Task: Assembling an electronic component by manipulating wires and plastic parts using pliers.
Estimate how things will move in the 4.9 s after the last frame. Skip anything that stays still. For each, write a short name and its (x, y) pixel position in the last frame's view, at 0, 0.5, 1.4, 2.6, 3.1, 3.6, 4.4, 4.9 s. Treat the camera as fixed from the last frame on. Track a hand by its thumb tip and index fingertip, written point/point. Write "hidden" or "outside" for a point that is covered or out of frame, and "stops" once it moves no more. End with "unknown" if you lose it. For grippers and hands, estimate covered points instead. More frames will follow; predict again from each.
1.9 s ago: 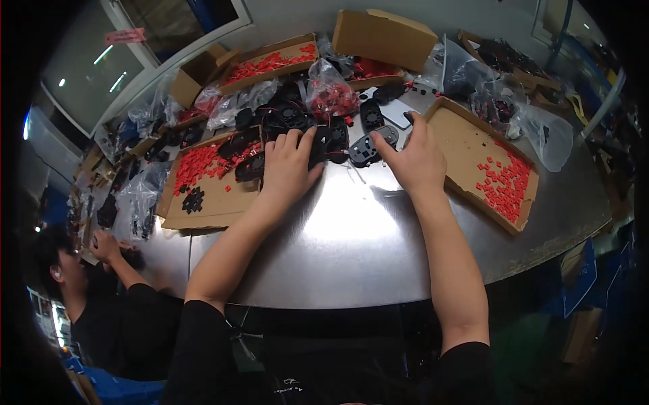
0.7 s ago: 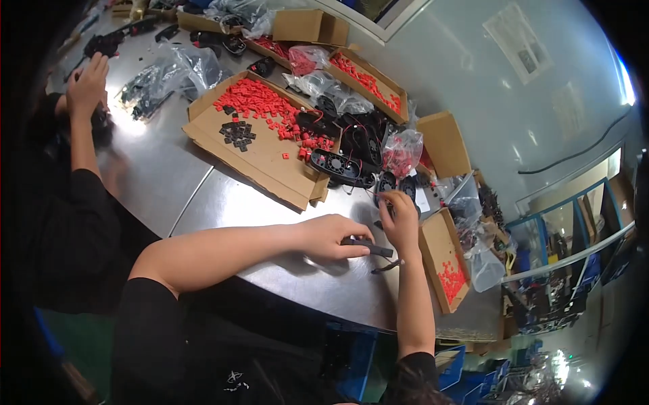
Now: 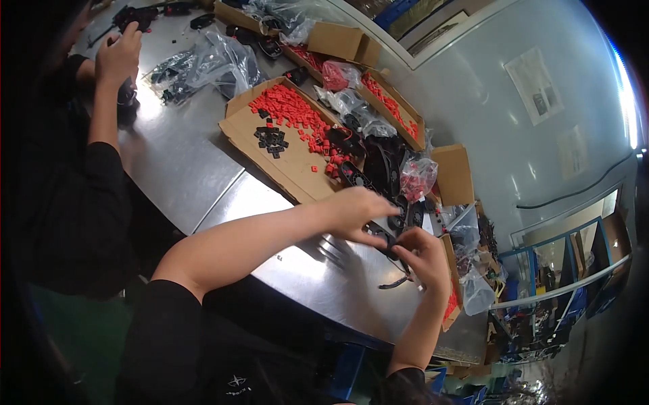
black oval fan housing: (381, 234) (372, 242) (362, 233) (353, 248) (353, 248) (355, 249) (358, 249) (365, 244)
red push-button switch: hidden hidden (393, 249) (362, 267) (359, 265) (357, 269) (358, 269) (367, 268)
left hand: (382, 241)/(396, 208) (377, 249)/(380, 233) (366, 213)/(374, 233) (366, 228)/(371, 245) (367, 227)/(373, 246) (368, 230)/(372, 245) (372, 237)/(368, 238) (377, 252)/(375, 224)
right hand: (394, 246)/(399, 240) (333, 153)/(326, 148) (399, 245)/(388, 254) (366, 273)/(374, 267) (363, 275)/(371, 267) (355, 276)/(366, 268) (354, 273)/(363, 263) (363, 275)/(367, 268)

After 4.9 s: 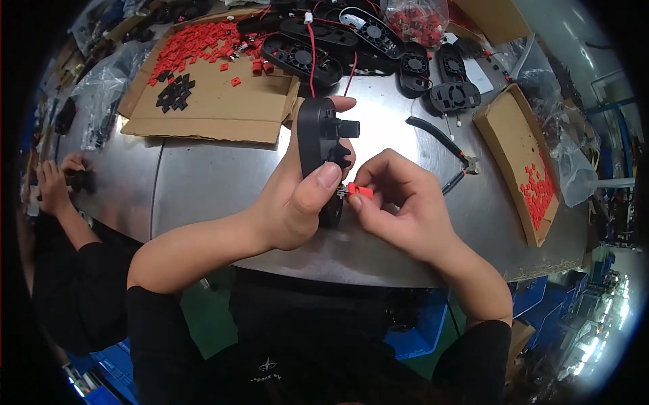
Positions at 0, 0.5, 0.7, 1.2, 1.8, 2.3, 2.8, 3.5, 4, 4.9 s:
black oval fan housing: (320, 157) (323, 160) (328, 161) (332, 156) (361, 188) (362, 193) (365, 194) (376, 189) (378, 192) (405, 141)
red push-button switch: (359, 191) (350, 195) (347, 190) (342, 192) hidden hidden (344, 180) (363, 180) (364, 178) (342, 134)
left hand: (334, 170)/(344, 107) (334, 193)/(329, 95) (334, 206)/(306, 84) (333, 166)/(339, 105) (356, 216)/(374, 134) (360, 227)/(372, 126) (334, 214)/(354, 148) (339, 190)/(344, 163) (344, 187)/(351, 157) (335, 134)/(343, 121)
right hand: (353, 206)/(360, 190) (343, 208)/(352, 191) (341, 203)/(350, 188) (338, 203)/(359, 196) (367, 201)/(379, 165) (375, 221)/(369, 172) (379, 225)/(360, 168) (394, 223)/(378, 167) (386, 222)/(382, 163) (397, 192)/(425, 107)

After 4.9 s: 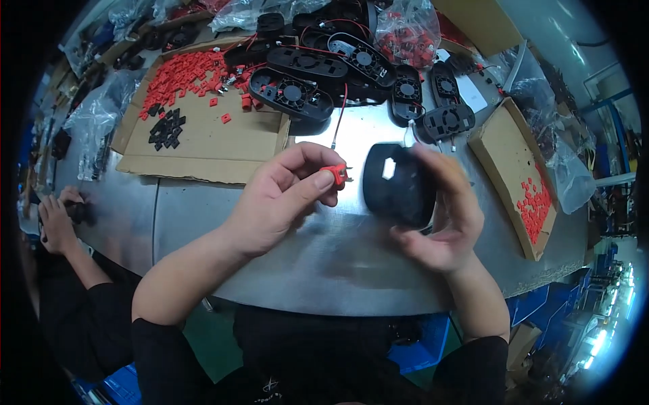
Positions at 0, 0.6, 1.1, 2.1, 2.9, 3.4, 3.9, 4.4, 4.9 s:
black oval fan housing: (399, 186) (360, 209) (362, 206) (357, 232) (376, 223) (383, 217) (374, 221) (368, 224) (355, 222)
red push-button switch: (336, 176) (342, 191) (341, 190) (338, 220) hidden hidden (358, 209) (351, 213) hidden
small red square clip: (226, 118) (226, 118) (226, 118) (226, 118) (226, 118) (275, 132) (330, 149) (382, 169) (347, 210)
left hand: (328, 178)/(336, 162) (320, 180)/(343, 171) (319, 171)/(338, 173) (338, 230)/(335, 207) (365, 240)/(360, 199) (373, 240)/(369, 194) (366, 243)/(360, 199) (359, 246)/(349, 204) (357, 242)/(350, 200)
right hand: (391, 236)/(418, 149) (370, 234)/(374, 175) (372, 237)/(368, 180) (370, 258)/(363, 208) (398, 226)/(393, 181) (248, 119)/(239, 109) (396, 167)/(399, 157) (397, 175)/(395, 164) (367, 218)/(360, 212)

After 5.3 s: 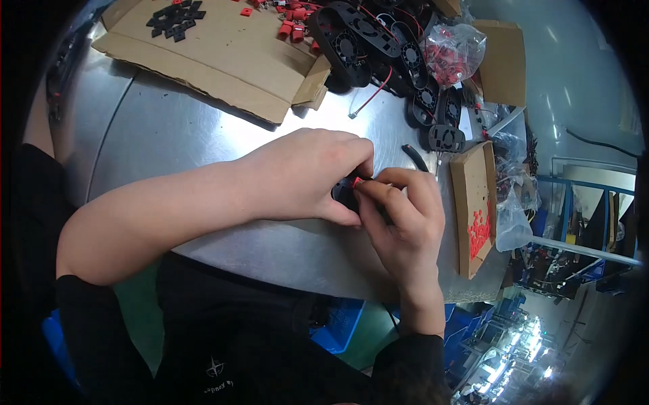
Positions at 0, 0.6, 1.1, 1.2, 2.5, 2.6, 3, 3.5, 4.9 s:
black oval fan housing: (353, 195) (353, 195) (370, 200) (369, 200) (369, 211) (367, 211) (369, 213) (376, 211) (377, 209)
black-handled cutting pliers: (421, 165) (421, 165) (421, 165) (421, 165) (424, 220) (422, 218) (428, 225) (432, 208) (417, 204)
small red square clip: (358, 182) (356, 183) (357, 184) (356, 184) hidden hidden (354, 200) (358, 196) hidden
right hand: (368, 196)/(372, 185) (368, 201)/(366, 186) (424, 208)/(436, 151) (422, 216)/(438, 151) (517, 285)/(454, 211) (520, 285)/(463, 214) (514, 287)/(471, 225) (520, 283)/(491, 182) (520, 284)/(471, 155)

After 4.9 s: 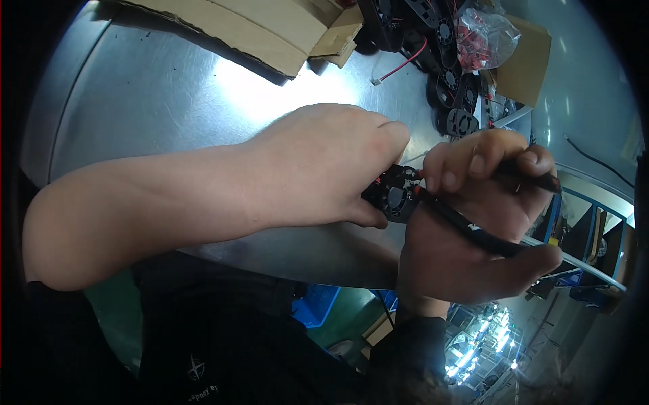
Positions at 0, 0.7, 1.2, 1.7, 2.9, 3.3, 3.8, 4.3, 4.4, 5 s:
black-handled cutting pliers: (461, 200) (462, 213) (467, 209) (456, 183) (490, 240) (466, 235) (457, 234) (473, 178) (473, 163) (437, 234)
left hand: (370, 206)/(375, 159) (371, 214)/(378, 159) (370, 209)/(371, 163) (365, 212)/(371, 176) (367, 211)/(380, 171) (364, 208)/(375, 169) (364, 206)/(374, 166) (367, 209)/(371, 163) stops
right hand: (556, 304)/(532, 160) (544, 306)/(489, 193) (551, 266)/(498, 218) (558, 215)/(502, 205) (528, 332)/(537, 263) (501, 336)/(513, 232) (479, 350)/(505, 243) (554, 198)/(508, 127) (551, 165)/(495, 104) (446, 300)/(476, 226)

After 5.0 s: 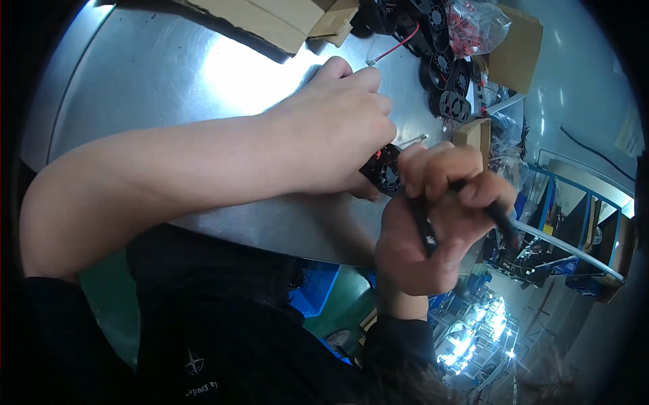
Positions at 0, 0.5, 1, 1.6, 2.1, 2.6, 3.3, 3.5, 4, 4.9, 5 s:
black oval fan housing: (385, 170) (377, 168) (379, 166) (373, 160) (377, 161) (377, 158) (340, 150) (351, 147) (361, 161) (369, 164) (369, 164)
black-handled cutting pliers: (436, 197) (463, 213) (465, 200) (452, 200) (442, 220) (459, 163) (401, 149) (385, 147) (489, 236) (456, 217) (459, 207)
red push-button switch: hidden (367, 150) (370, 149) (364, 144) (366, 148) (362, 138) (365, 164) (359, 165) (372, 172) stops
small red square clip: (377, 155) (367, 149) (370, 148) (364, 143) (366, 147) (363, 136) (365, 164) (359, 165) (372, 172) stops
left hand: (368, 188)/(362, 142) (357, 184)/(361, 143) (358, 183)/(371, 140) (360, 179)/(368, 139) (365, 186)/(355, 143) (353, 176)/(370, 128) (383, 119)/(363, 149) (376, 151)/(364, 131) (349, 190)/(370, 136) (355, 188)/(370, 142) (357, 185)/(368, 140)
right hand: (449, 262)/(472, 192) (466, 299)/(492, 214) (499, 279)/(500, 198) (493, 256)/(478, 197) (462, 286)/(451, 223) (442, 149)/(455, 132) (385, 151)/(387, 135) (374, 148)/(377, 145) (512, 331)/(535, 220) (489, 334)/(506, 182) (495, 333)/(507, 168)

